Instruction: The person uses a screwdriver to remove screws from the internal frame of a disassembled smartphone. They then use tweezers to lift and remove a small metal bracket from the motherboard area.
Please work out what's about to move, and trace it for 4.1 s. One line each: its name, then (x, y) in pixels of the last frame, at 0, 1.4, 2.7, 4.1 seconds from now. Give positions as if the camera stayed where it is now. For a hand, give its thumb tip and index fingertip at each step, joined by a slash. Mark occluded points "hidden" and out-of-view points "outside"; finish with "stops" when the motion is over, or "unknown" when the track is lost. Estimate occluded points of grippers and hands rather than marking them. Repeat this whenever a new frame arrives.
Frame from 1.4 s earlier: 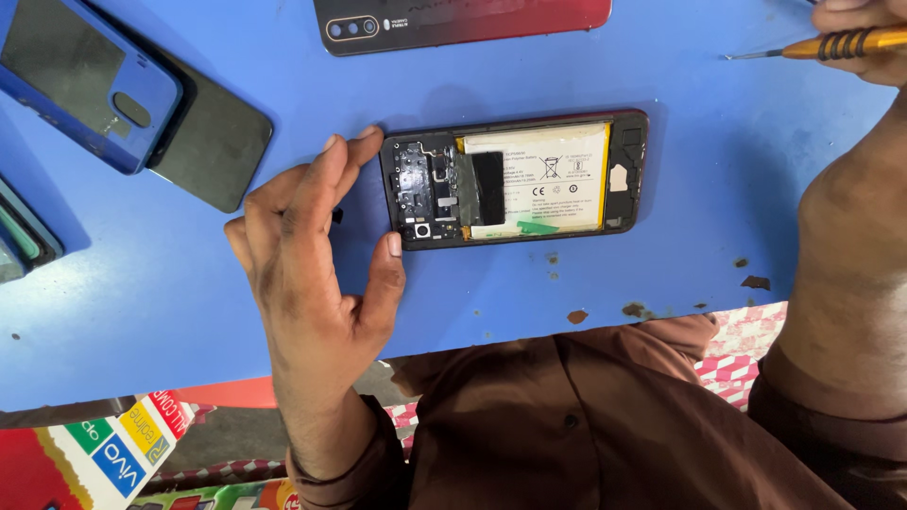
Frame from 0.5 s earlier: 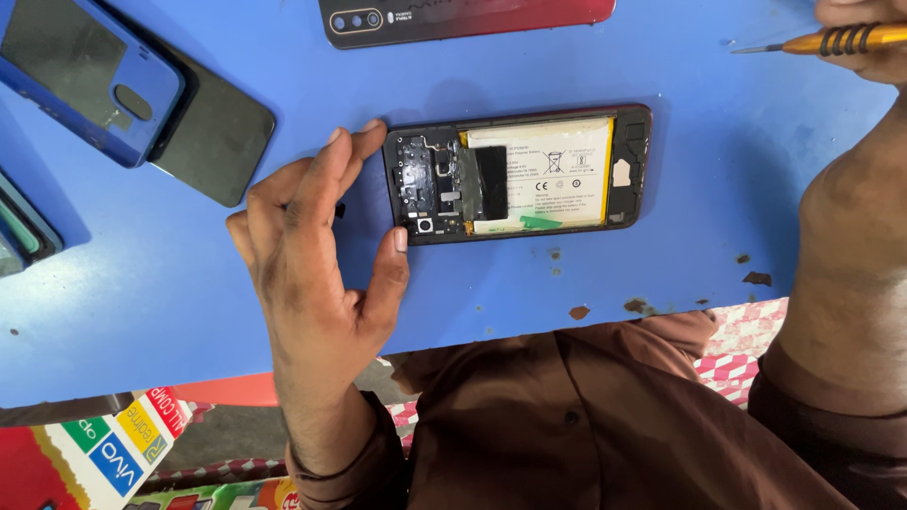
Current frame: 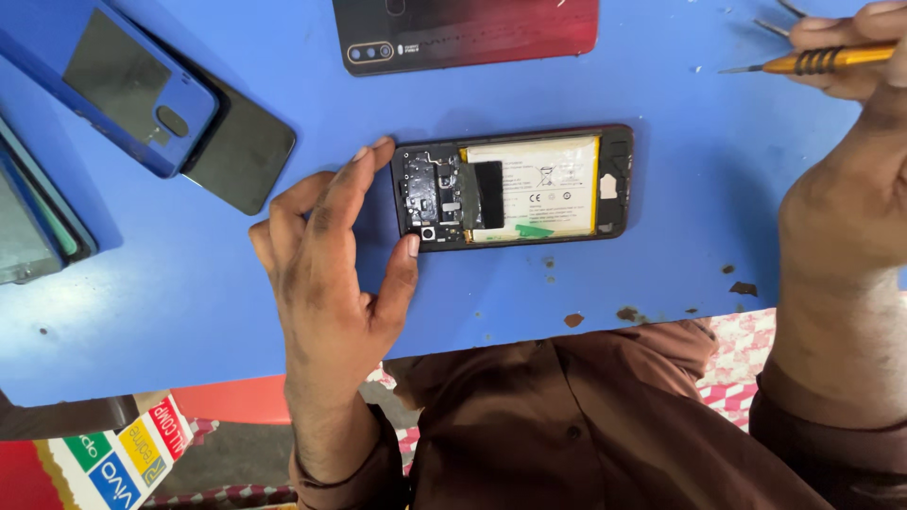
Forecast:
orange precision screwdriver: (825, 60) outside (771, 238) (794, 225)
left hand: (411, 240)/(361, 151) (740, 119)/(729, 139) (602, 249)/(599, 246) (590, 238)/(586, 236)
right hand: (885, 87)/(834, 79) outside (810, 248)/(759, 216) (837, 226)/(758, 221)

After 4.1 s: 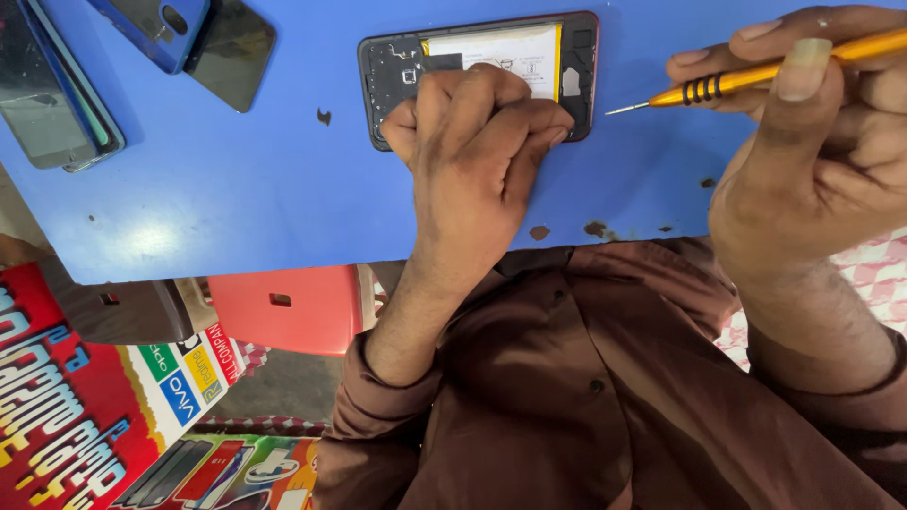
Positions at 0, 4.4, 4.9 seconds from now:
left hand: (564, 126)/(559, 122) (551, 146)/(556, 116) (553, 147)/(553, 142)

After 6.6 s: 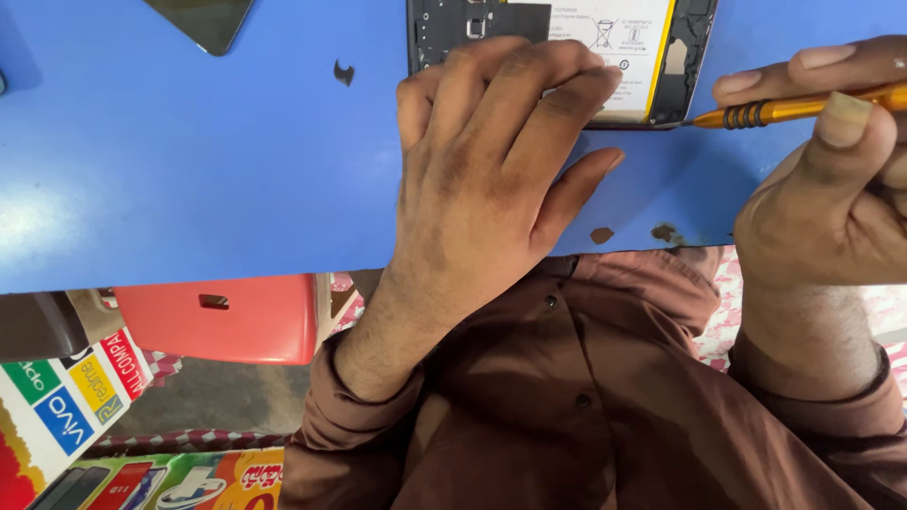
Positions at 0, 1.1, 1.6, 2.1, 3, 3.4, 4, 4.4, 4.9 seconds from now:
orange precision screwdriver: (796, 108) (786, 106) (776, 109) (778, 109) (789, 112) (785, 109) (763, 77) (770, 62) (773, 95)
left hand: (616, 155)/(604, 75) (572, 134)/(593, 84) (572, 134)/(590, 84) (566, 138)/(584, 86) (577, 136)/(593, 81) (585, 142)/(594, 87) (587, 145)/(596, 90) (596, 140)/(599, 88) (595, 137)/(602, 78)
right hand: (871, 93)/(799, 109) (842, 94)/(803, 99) (848, 97)/(805, 74) (833, 92)/(794, 81) (798, 96)/(773, 112) (745, 111)/(749, 110) (732, 111)/(822, 43) (729, 95)/(841, 16) (730, 110)/(877, 31)

